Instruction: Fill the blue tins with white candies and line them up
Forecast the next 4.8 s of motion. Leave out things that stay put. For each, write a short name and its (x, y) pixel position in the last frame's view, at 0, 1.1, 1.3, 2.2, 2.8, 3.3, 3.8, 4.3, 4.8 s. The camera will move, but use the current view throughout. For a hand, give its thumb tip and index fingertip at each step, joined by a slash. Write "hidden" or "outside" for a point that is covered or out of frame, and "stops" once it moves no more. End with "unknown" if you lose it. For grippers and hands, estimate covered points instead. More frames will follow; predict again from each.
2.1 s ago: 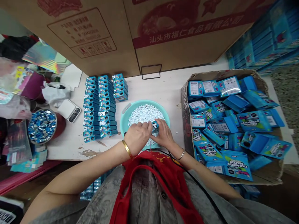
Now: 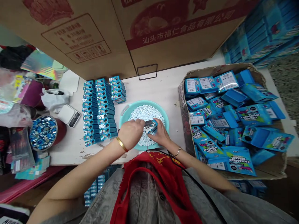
metal scoop: (148, 123) (120, 99) (120, 97) (145, 132) (151, 125) (146, 129) stops
blue candy tin: (151, 128) (118, 97) (118, 97) (119, 103) stops
blue candy tin: (221, 123) (225, 110) (227, 106) (191, 123) (171, 131) (160, 127) (155, 129) (167, 125) (163, 123)
left hand: (143, 128)/(143, 125) (118, 102)/(117, 100) (117, 99)/(116, 95) (145, 135)/(145, 134) (149, 127)/(149, 123) (138, 132)/(140, 128) (140, 131)/(143, 132) (140, 126)/(145, 122) (140, 134)/(144, 128)
right hand: (149, 133)/(153, 119) (228, 108)/(236, 104) (233, 109)/(231, 101) unknown

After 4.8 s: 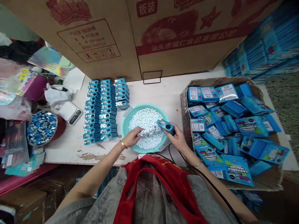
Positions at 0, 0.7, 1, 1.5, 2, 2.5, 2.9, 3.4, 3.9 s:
metal scoop: (148, 131) (144, 122) (142, 119) (152, 134) (149, 128) (142, 116) (145, 123) (150, 132) hidden
blue candy tin: (166, 127) (155, 129) (159, 125) (164, 122) (154, 127) (157, 124) (164, 119) (162, 123) (155, 128)
left hand: (141, 136)/(146, 131) (145, 131)/(149, 128) (136, 123)/(140, 121) (146, 139)/(151, 134) (139, 132)/(144, 130) (135, 122)/(139, 119) (144, 134)/(149, 131) (142, 138)/(147, 133) (148, 132)/(152, 127)
right hand: (166, 132)/(167, 124) (160, 134)/(154, 125) (164, 131)/(160, 123) (165, 127)/(166, 121) (160, 132)/(154, 124) (162, 130)/(158, 122) (165, 125)/(165, 118) (165, 128)/(163, 120) (159, 132)/(154, 124)

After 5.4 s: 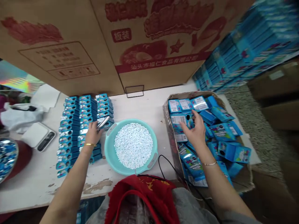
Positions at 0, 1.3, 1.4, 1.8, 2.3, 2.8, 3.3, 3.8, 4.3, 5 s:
metal scoop: (104, 122) (141, 149) (138, 149) (141, 153) (124, 134) (141, 148) (137, 151) (137, 148) (137, 145) (139, 149)
blue candy tin: (183, 121) (164, 150) (159, 148) (145, 150) (150, 146) (154, 141) (149, 144) (144, 147) (151, 140) (147, 142)
left hand: (104, 129)/(101, 123) (133, 155)/(136, 150) (130, 156)/(134, 150) (132, 158)/(137, 155) (119, 142)/(122, 138) (136, 156)/(141, 149) (130, 160)/(134, 153) (134, 154)/(138, 148) (133, 153)/(138, 147) (130, 157)/(135, 151)
right hand: (181, 123)/(190, 112) (163, 155)/(165, 147) (160, 153)/(160, 145) (150, 155)/(144, 147) (153, 150)/(151, 143) (154, 146)/(156, 139) (154, 148)/(151, 141) (150, 151)/(144, 144) (153, 145)/(153, 138) (152, 147)/(147, 140)

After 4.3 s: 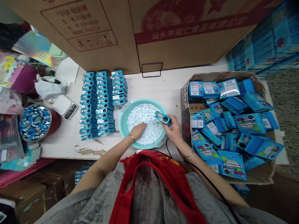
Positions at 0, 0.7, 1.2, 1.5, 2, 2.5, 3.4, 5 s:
metal scoop: (146, 124) (150, 124) (148, 115) (145, 117) (151, 129) (149, 124) (148, 124) (147, 118)
teal basin of white candies: (143, 123) (143, 123) (143, 123) (143, 123) (143, 123) (143, 123) (143, 123) (165, 115)
blue candy tin: (163, 118) (157, 119) (156, 121) (161, 118) (164, 115) (156, 120) (147, 128) (123, 107)
left hand: (142, 130)/(147, 125) (140, 130)/(145, 126) (139, 121)/(143, 118) (139, 122)/(143, 119) (147, 135)/(151, 129) (140, 130)/(145, 125) (143, 131)/(144, 125) (149, 126)/(145, 125)
right hand: (163, 123)/(165, 117) (162, 125)/(158, 118) (161, 126)/(158, 119) (162, 122)/(164, 116) (163, 120)/(166, 114) (161, 125)/(157, 118) (149, 131)/(149, 121) (215, 126)/(221, 120)

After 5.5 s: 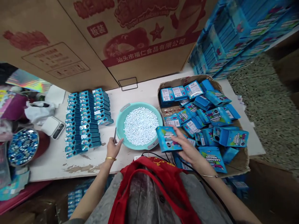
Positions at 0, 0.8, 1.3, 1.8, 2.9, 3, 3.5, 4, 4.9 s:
metal scoop: (115, 134) (113, 130) (118, 139) (132, 135) (134, 128) (134, 129) (130, 119) (140, 128) (137, 123)
teal basin of white candies: (139, 126) (140, 125) (137, 132) (138, 128) stops
blue candy tin: (169, 138) (167, 149) (160, 176) (152, 154) (148, 130) (148, 132) (152, 133) (152, 141) (141, 134)
left hand: (123, 139)/(117, 142) (127, 135)/(120, 133) (124, 145)/(119, 143) (128, 138)/(130, 138) (127, 132)/(129, 130) (127, 133)/(129, 130) (123, 124)/(126, 122) (138, 133)/(142, 128) (130, 135)/(134, 132)
right hand: (171, 136)/(169, 125) (167, 147)/(165, 141) (172, 194)/(155, 166) (152, 154)/(152, 150) (151, 135)/(149, 128) (151, 137)/(147, 130) (150, 138)/(155, 134) (150, 145)/(149, 133) (138, 138)/(142, 128)

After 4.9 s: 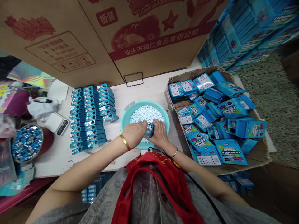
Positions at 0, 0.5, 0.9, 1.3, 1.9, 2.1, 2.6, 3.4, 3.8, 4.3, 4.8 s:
metal scoop: (143, 119) (142, 117) (148, 129) (139, 124) (147, 125) (140, 117) (150, 128) (150, 124) (150, 122) (113, 119) (105, 119)
blue candy tin: (149, 130) (156, 131) (156, 133) (154, 128) (154, 127) (156, 126) (164, 119) (154, 127) (153, 127) (117, 125) (108, 123)
left hand: (140, 130)/(144, 127) (137, 123)/(141, 120) (145, 132)/(149, 128) (136, 128)/(140, 123) (139, 126)/(142, 127) (134, 120)/(138, 119) (145, 133)/(150, 129) (143, 129)/(148, 126) (143, 131)/(144, 123) (114, 131)/(112, 127) (107, 124)/(104, 119)
right hand: (146, 134)/(150, 123) (150, 138)/(158, 122) (153, 138)/(157, 128) (155, 132)/(156, 127) (156, 131)/(154, 126) (158, 129)/(158, 124) (162, 123)/(166, 118) (156, 131)/(152, 125) (155, 131)/(154, 124) (189, 132)/(199, 126) (198, 134)/(208, 131)

